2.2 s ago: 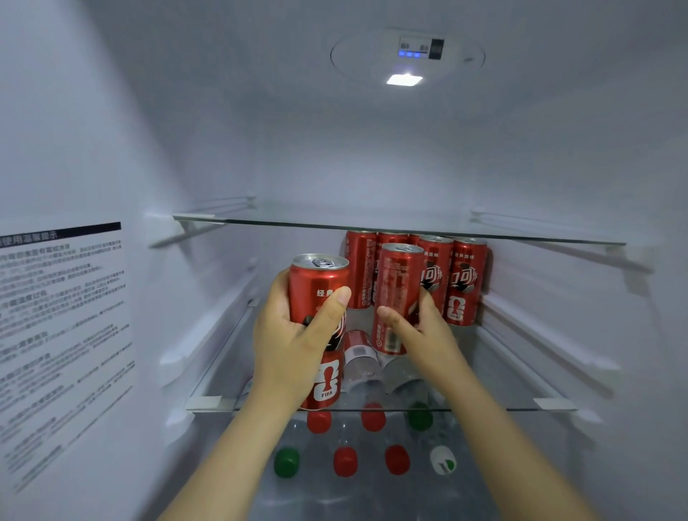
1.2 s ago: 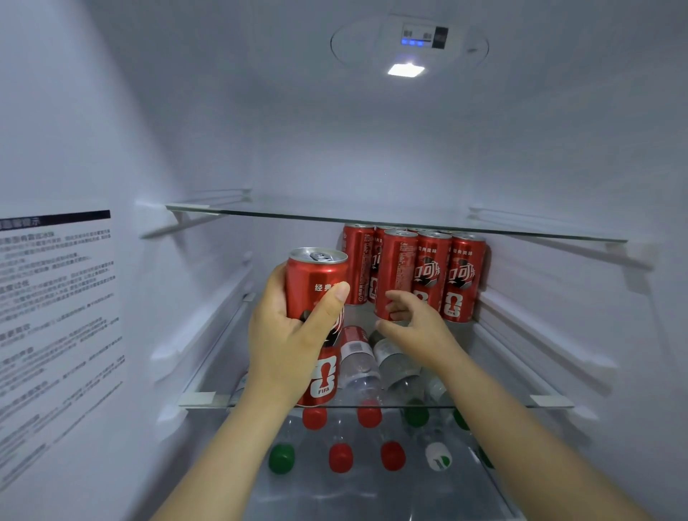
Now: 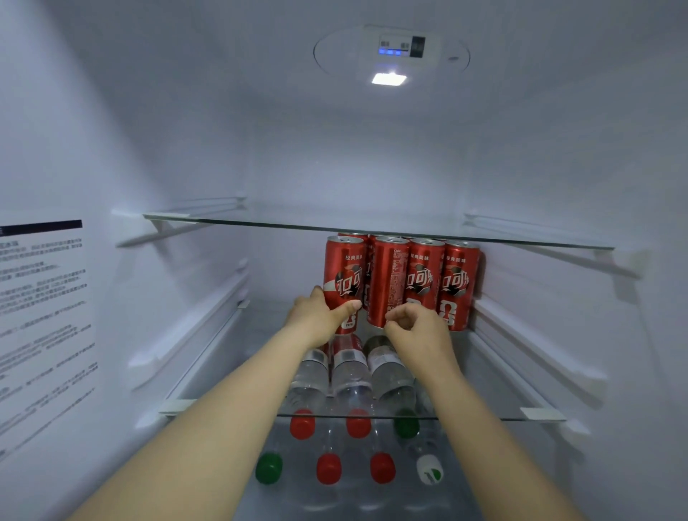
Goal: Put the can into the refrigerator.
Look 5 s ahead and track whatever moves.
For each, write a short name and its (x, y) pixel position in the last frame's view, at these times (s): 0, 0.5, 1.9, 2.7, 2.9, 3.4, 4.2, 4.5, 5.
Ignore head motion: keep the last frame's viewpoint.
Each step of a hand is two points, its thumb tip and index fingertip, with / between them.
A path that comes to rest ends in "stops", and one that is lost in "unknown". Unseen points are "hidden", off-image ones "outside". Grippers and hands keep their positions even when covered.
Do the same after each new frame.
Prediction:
left hand: (364, 298)/(332, 295) (337, 300)/(322, 295) (342, 328)/(340, 315) outside unknown
right hand: (389, 321)/(384, 317) (390, 319)/(385, 314) (399, 316)/(397, 306) unknown

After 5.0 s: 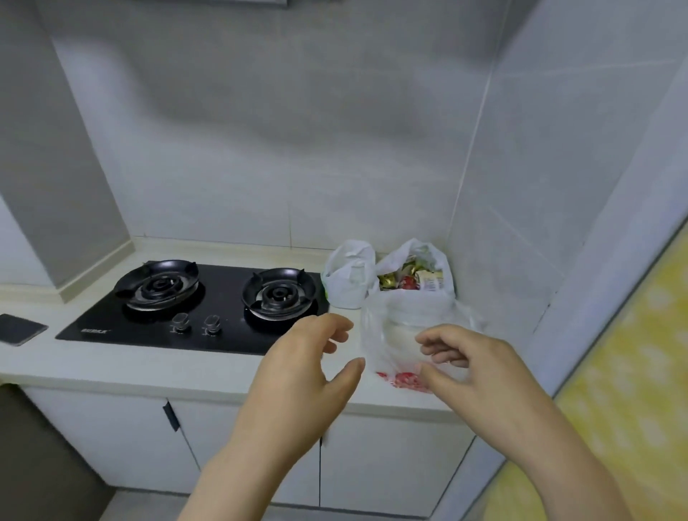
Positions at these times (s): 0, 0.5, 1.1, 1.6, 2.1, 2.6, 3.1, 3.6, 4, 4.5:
red cola can: hidden hidden (379, 301) (379, 301) (379, 301) (379, 301) (376, 300) (375, 307) (376, 306) (382, 272)
red cola can: (409, 283) (409, 283) (409, 283) (409, 283) (409, 283) (409, 283) (402, 285) (403, 290) (402, 289) (412, 257)
left hand: (363, 355)/(358, 318) (375, 283)/(373, 262) (367, 260)/(368, 250) (389, 250)/(389, 246) (393, 257)/(394, 253) (388, 276)/(389, 275) (381, 283)/(373, 279) (383, 288)/(372, 284) (383, 285)/(374, 284) (390, 250)/(383, 250)
right hand: (416, 368)/(410, 345) (412, 298)/(410, 286) (396, 272)/(395, 266) (416, 258)/(413, 254) (420, 259)/(418, 256) (407, 275)/(408, 275) (400, 284)/(408, 282) (394, 289)/(407, 289) (395, 287)/(404, 291) (407, 258)/(411, 258)

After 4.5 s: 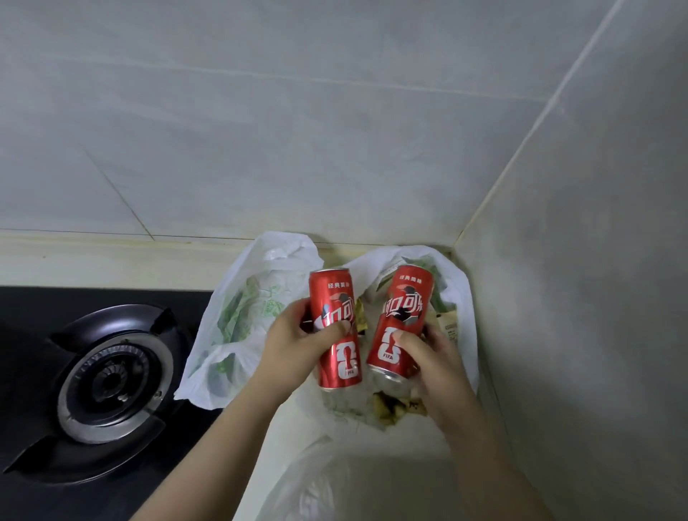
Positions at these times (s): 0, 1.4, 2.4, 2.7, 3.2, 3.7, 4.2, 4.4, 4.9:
red cola can: (335, 328) outside hidden hidden hidden hidden hidden hidden hidden

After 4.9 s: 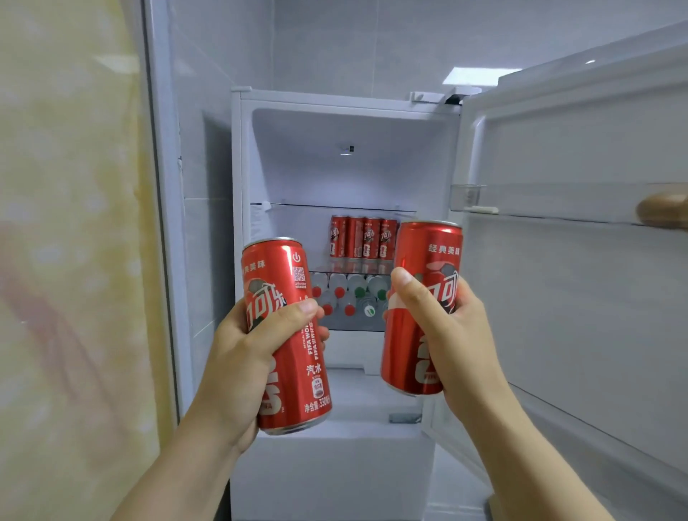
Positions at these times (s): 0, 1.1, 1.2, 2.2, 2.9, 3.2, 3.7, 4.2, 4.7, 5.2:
red cola can: (285, 335) (284, 229) (287, 229) (302, 225) (310, 229) (310, 228) (314, 225) stops
red cola can: (421, 307) (340, 250) (340, 248) (342, 243) (343, 243) (343, 243) (343, 242) stops
left hand: (310, 318)/(300, 292) (302, 246)/(296, 240) (302, 244)/(295, 239) (308, 232)/(299, 229) (322, 238)/(305, 226) (320, 249)/(303, 234) (317, 246)/(314, 243) (320, 247)/(314, 247) (325, 252)/(323, 240) (324, 250)/(323, 241)
right hand: (397, 280)/(402, 268) (329, 238)/(342, 238) (330, 236)/(343, 235) stops

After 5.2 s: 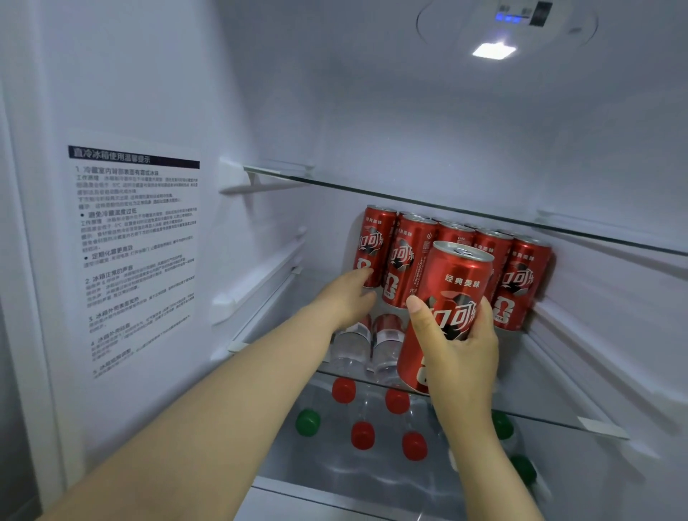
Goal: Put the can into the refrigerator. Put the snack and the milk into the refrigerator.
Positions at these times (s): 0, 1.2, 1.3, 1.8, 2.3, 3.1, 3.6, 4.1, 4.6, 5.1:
red cola can: (373, 247) (419, 221) (419, 221) (419, 221) (419, 221) hidden hidden hidden hidden hidden
red cola can: (444, 318) (401, 275) (373, 267) (364, 261) (380, 257) (379, 254) (368, 255) hidden hidden hidden
left hand: (374, 290)/(373, 267) (414, 304)/(392, 275) (387, 290)/(366, 266) (372, 278)/(353, 269) (376, 285)/(379, 253) (378, 302)/(378, 274) (454, 367)/(459, 329) unknown
right hand: (411, 299)/(443, 280) (450, 329)/(460, 320) (449, 329)/(459, 320) (448, 328)/(457, 320) (448, 328)/(457, 320) (449, 329)/(455, 325) (505, 369)/(507, 367) unknown

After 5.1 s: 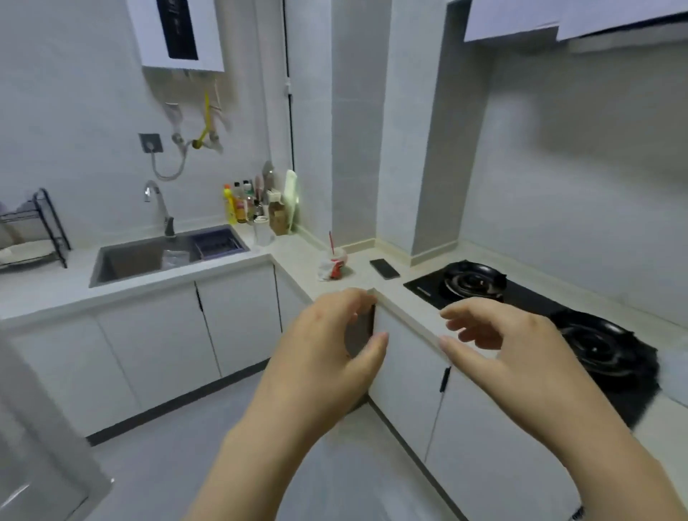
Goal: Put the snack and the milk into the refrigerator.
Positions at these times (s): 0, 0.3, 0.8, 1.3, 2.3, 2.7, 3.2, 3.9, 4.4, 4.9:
left hand: (391, 328)/(385, 288) (469, 331)/(473, 299) (614, 394)/(625, 371) outside outside outside outside outside outside outside
right hand: (438, 339)/(432, 315) (524, 372)/(525, 353) outside outside outside outside outside outside outside outside

